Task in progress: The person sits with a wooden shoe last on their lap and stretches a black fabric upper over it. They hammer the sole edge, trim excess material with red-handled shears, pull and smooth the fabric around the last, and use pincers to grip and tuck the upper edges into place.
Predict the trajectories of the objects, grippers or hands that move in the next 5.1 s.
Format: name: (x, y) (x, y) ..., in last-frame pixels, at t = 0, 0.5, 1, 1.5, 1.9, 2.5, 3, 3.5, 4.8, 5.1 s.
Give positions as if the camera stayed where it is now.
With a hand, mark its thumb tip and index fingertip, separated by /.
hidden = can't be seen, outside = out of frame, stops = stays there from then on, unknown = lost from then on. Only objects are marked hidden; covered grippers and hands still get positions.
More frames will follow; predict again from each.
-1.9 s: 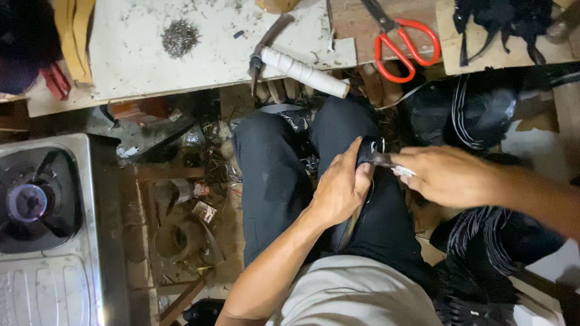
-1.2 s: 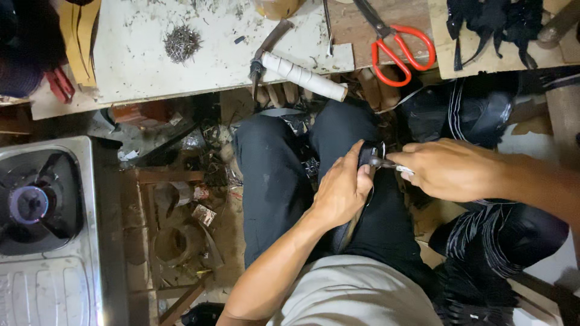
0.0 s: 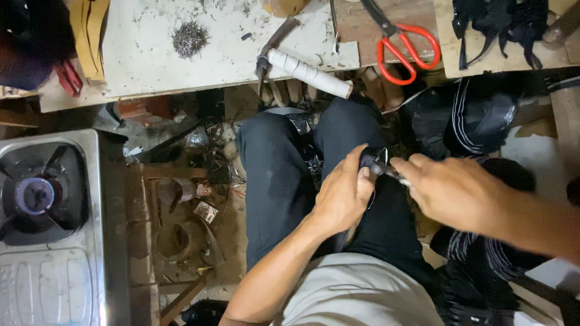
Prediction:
wooden shoe last with black fabric upper: (364, 201) (366, 203) (358, 204) (359, 209) (349, 207) (315, 204) (322, 186) stops
metal pincers with white-wrapped handles: (395, 174) (392, 179) (375, 186) (386, 191) (366, 193) (364, 226) stops
hammer with white-wrapped handle: (299, 71) (299, 71) (299, 71) (299, 71) (299, 71) (299, 71) (296, 65) (450, 128) (349, 160) (347, 151)
left hand: (365, 171)/(363, 143) (366, 174)/(364, 149) (355, 167)/(354, 149) (358, 178)/(356, 153) (346, 177)/(351, 159) (293, 177)/(308, 159) (301, 129)/(326, 136) (291, 123)/(328, 130) (280, 116)/(325, 122) (283, 116)/(327, 122)
right hand: (415, 191)/(398, 161) (407, 199)/(393, 163) (380, 202)/(379, 168) (390, 208)/(382, 172) (373, 211)/(372, 174) (364, 239)/(358, 202) (315, 103)/(316, 78) (353, 135)/(356, 113) (348, 178)/(348, 162) (341, 164)/(351, 157)

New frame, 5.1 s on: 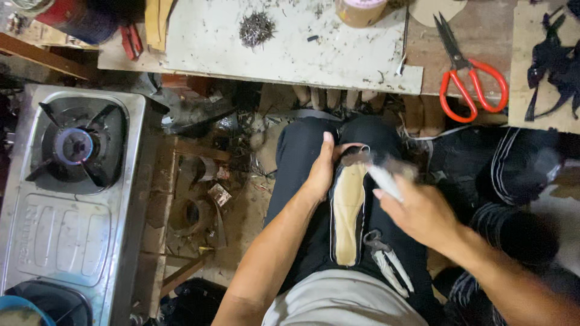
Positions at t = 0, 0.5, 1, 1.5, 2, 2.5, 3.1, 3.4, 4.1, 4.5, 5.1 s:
wooden shoe last with black fabric upper: (349, 206) (351, 205) (346, 208) (338, 205) (351, 212) (375, 228) (342, 200) (347, 197) (353, 208) (385, 220) (368, 215)
metal pincers with white-wrapped handles: (387, 260) (387, 260) (387, 260) (383, 260) (490, 268) (409, 254) (385, 209) (370, 111) (391, 193) (440, 233) (408, 225)
hammer with white-wrapped handle: (386, 181) (403, 148) (403, 59) (411, 69) stops
left hand: (327, 129)/(369, 144) (331, 131)/(368, 142) (356, 157)/(352, 149) (335, 169)/(339, 144) (334, 173)/(348, 154) (367, 205)/(372, 176) (324, 153)/(337, 148) (330, 148)/(345, 143) (353, 184)/(347, 155) (391, 225)/(380, 183) (376, 220)/(363, 181)
right hand: (378, 193)/(389, 188) (394, 163)/(408, 149) (401, 84)/(410, 49) (379, 271)/(385, 250) (508, 270)/(467, 247) (410, 270)/(391, 260) (381, 220)/(374, 202) (377, 122)/(374, 115) (392, 202)/(385, 195) (438, 244)/(440, 238) (405, 231)/(401, 199)

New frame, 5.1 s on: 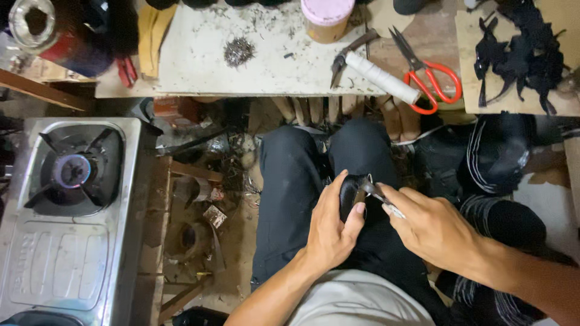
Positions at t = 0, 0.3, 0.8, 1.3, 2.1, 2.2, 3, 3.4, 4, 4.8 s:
wooden shoe last with black fabric upper: (352, 201) (331, 175) (315, 184) (325, 186) (322, 188) (323, 189) (327, 195) (328, 193) (326, 189) (326, 195)
metal pincers with white-wrapped handles: (385, 201) (362, 168) (335, 189) (358, 189) (343, 207) (347, 209) (360, 224) (348, 212) (339, 213) (337, 226)
left hand: (360, 205)/(343, 171) (324, 175)/(316, 133) (302, 167)/(310, 147) (328, 196)/(322, 157) (308, 196)/(308, 165) (311, 197)/(310, 168) (326, 223)/(319, 187) (325, 222)/(320, 183) (311, 213)/(311, 184) (310, 217)/(310, 192)
right hand: (386, 212)/(379, 184) (378, 181)/(356, 144) (345, 197)/(333, 162) (386, 205)/(354, 172) (349, 215)/(332, 180) (357, 226)/(334, 185) (373, 239)/(367, 234) (383, 225)/(348, 195) (364, 221)/(338, 191) (352, 238)/(337, 206)

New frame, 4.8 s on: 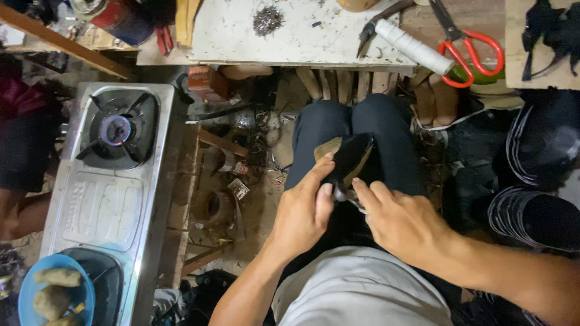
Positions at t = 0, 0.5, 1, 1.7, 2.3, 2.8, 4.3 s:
wooden shoe last with black fabric upper: (346, 167) (347, 167) (345, 168) (341, 166) (326, 172) (352, 177) (357, 179)
metal pincers with white-wrapped handles: (355, 202) (357, 214) (354, 220) (347, 212) (358, 231) (367, 220) (367, 220)
hammer with white-wrapped handle: (405, 43) (405, 43) (405, 43) (405, 43) (405, 43) (392, 36) (519, 140)
left hand: (328, 187)/(330, 163) (331, 195)/(329, 175) (331, 201)/(329, 185) (322, 194)/(316, 183) (297, 179)/(298, 177) (359, 118)/(361, 121) (349, 110)/(375, 130)
right hand: (369, 214)/(357, 181) (359, 226)/(353, 195) (356, 231)/(348, 205) (347, 225)/(346, 217) (358, 244)/(362, 234) (396, 65)/(402, 36) (436, 149)/(449, 121)

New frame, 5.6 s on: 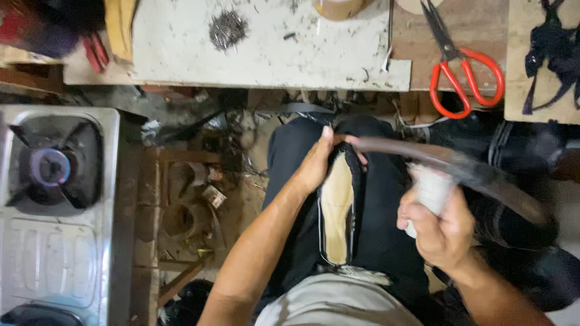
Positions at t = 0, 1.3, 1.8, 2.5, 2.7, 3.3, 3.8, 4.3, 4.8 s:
wooden shoe last with black fabric upper: (338, 203) (319, 217) (304, 201) (335, 202) (338, 207) (356, 252) (361, 246) (380, 254) (387, 256)
hammer with white-wrapped handle: (433, 187) (390, 54) (379, 77) stops
left hand: (324, 127)/(358, 143) (294, 167)/(328, 164) (252, 152)/(289, 144) (284, 134)/(323, 141) (281, 139)/(322, 137) (327, 239)/(327, 177) (359, 265)/(356, 189) (385, 268)/(385, 195) (392, 264)/(394, 195)
right hand: (401, 199)/(406, 179) (396, 79)/(404, 44) (370, 215)/(372, 193) (351, 251)/(364, 234) (358, 259)/(376, 226) (358, 274)/(368, 205) (381, 243)/(379, 210) (410, 247)/(407, 221) (425, 246)/(416, 219)

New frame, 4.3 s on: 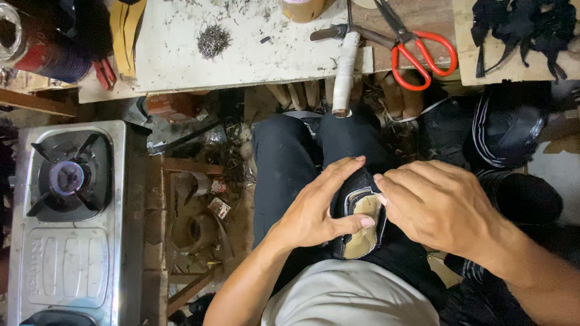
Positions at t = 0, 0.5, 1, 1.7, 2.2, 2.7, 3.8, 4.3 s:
wooden shoe last with black fabric upper: (361, 214) (369, 217) (367, 218) (363, 219) (340, 204) (316, 203) (330, 212) (319, 206)
metal pincers with white-wrapped handles: (285, 238) (285, 238) (285, 238) (285, 238) (285, 238) (338, 229) (339, 205) (320, 169)
left hand: (369, 228)/(360, 161) (375, 224)/(369, 161) (375, 220)/(373, 164) (370, 214)/(369, 172) (334, 178)/(329, 138) (313, 182)/(308, 154) (331, 198)/(331, 159) (322, 185)/(316, 155)
right hand: (387, 202)/(379, 178) (402, 202)/(389, 177) (394, 198)/(393, 177) (379, 206)/(376, 176) (371, 208)/(371, 184) (360, 239)/(358, 231) (355, 211)/(355, 217) (390, 186)/(401, 179)

